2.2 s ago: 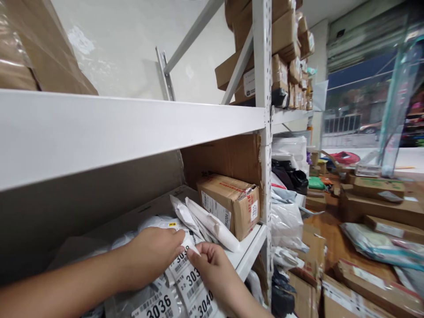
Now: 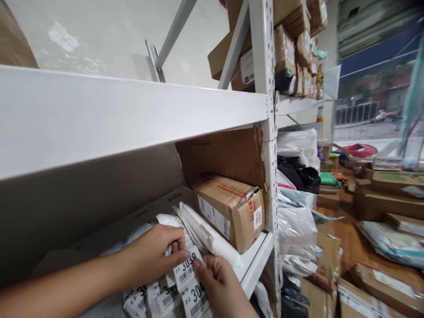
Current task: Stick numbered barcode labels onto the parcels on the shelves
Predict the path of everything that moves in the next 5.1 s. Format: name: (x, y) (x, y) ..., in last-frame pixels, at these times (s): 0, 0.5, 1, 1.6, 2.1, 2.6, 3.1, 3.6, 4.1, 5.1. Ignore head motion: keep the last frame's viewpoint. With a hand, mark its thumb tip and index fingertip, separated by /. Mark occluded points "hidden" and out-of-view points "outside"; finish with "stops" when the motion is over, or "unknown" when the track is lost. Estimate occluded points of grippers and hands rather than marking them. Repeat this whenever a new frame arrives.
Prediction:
strip of numbered barcode labels: (191, 287) (197, 292) (191, 309) (191, 289) (194, 283) (197, 278) (203, 278) (204, 298) (208, 311) outside
small white mailer (3039): (171, 226) (169, 228) (157, 240) (158, 238) (156, 231) (153, 232) (154, 232) (155, 237) stops
small white mailer (3040): (191, 231) (191, 231) (191, 231) (188, 236) (184, 241) (190, 240) (186, 239) (181, 235) (180, 253) (185, 273)
left hand: (190, 253)/(180, 258) (186, 248)/(182, 257) (183, 246)/(185, 243) (179, 252)/(175, 256) (178, 267)/(183, 275) (177, 270)/(180, 277) (179, 277)/(182, 276) (192, 254)/(197, 265) (201, 252)/(195, 262) (189, 252)/(191, 243)
right hand: (192, 258)/(193, 275) (198, 273)/(207, 288) outside (200, 297)/(199, 289) unknown

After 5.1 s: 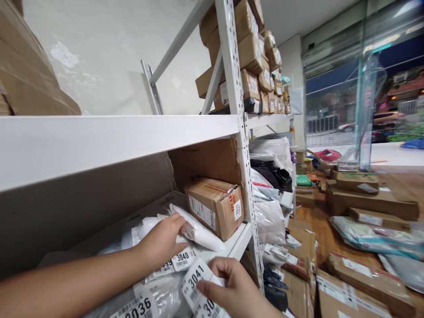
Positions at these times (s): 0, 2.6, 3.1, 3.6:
strip of numbered barcode labels: (202, 292) hidden (197, 244) (204, 259)
white padded mailer (3042): (199, 230) (189, 233) (184, 231) (188, 236)
left hand: (182, 243)/(183, 235) (186, 251)/(197, 250) (198, 235)/(188, 242) (196, 234)/(189, 240)

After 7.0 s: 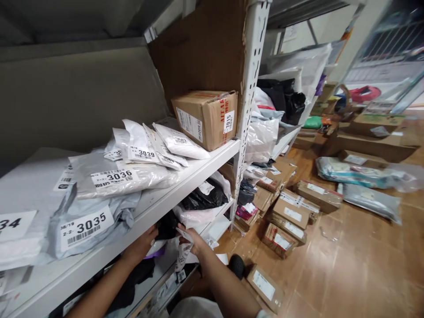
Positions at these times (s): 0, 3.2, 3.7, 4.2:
strip of numbered barcode labels: (184, 252) (179, 244) (197, 244) (197, 244)
right hand: (180, 219)/(177, 226) (175, 225)/(176, 231) (195, 229)/(195, 229) (192, 218)/(198, 229)

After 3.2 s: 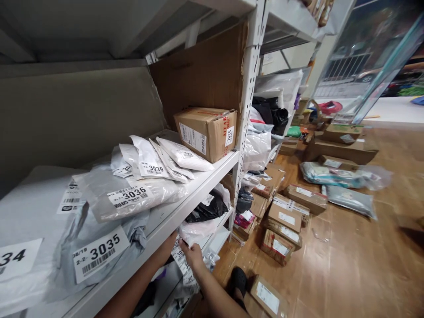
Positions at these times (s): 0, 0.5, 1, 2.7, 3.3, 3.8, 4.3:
strip of numbered barcode labels: (184, 263) (203, 261) (203, 261) (205, 241) (205, 245) (222, 245) (217, 223)
right hand: (178, 242)/(179, 249) (200, 244)/(199, 245) (195, 232)/(202, 244) (198, 217)/(198, 225) (198, 218)/(204, 228) (219, 233)/(223, 239) (212, 211)/(215, 219)

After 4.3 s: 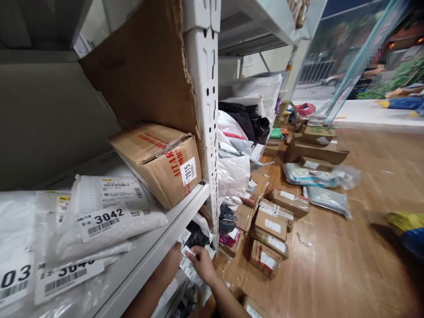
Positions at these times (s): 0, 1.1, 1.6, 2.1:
strip of numbered barcode labels: (190, 268) (194, 276) (213, 266) (196, 248)
left hand: (177, 250)/(182, 252) (177, 252)/(182, 250) (181, 234)/(187, 238) (171, 257)/(182, 253)
right hand: (184, 250)/(189, 258) (193, 255)/(202, 269) (211, 251)/(211, 254) (194, 233)/(192, 238)

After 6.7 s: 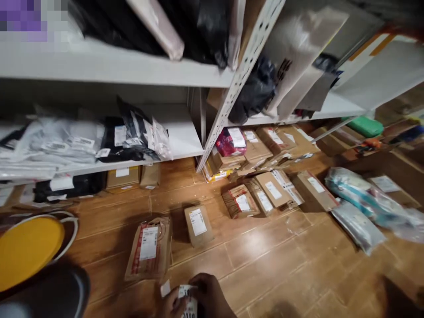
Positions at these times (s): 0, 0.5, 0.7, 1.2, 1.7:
strip of numbered barcode labels: (187, 302) (172, 290) (167, 287) (158, 280) (160, 271)
cardboard box with red print: (149, 248) (149, 248) (149, 248) (152, 245) (151, 235)
right hand: (188, 292)/(188, 288) (203, 248)/(204, 249) (204, 244)/(207, 243) (164, 269)/(170, 252) (158, 266)/(162, 263)

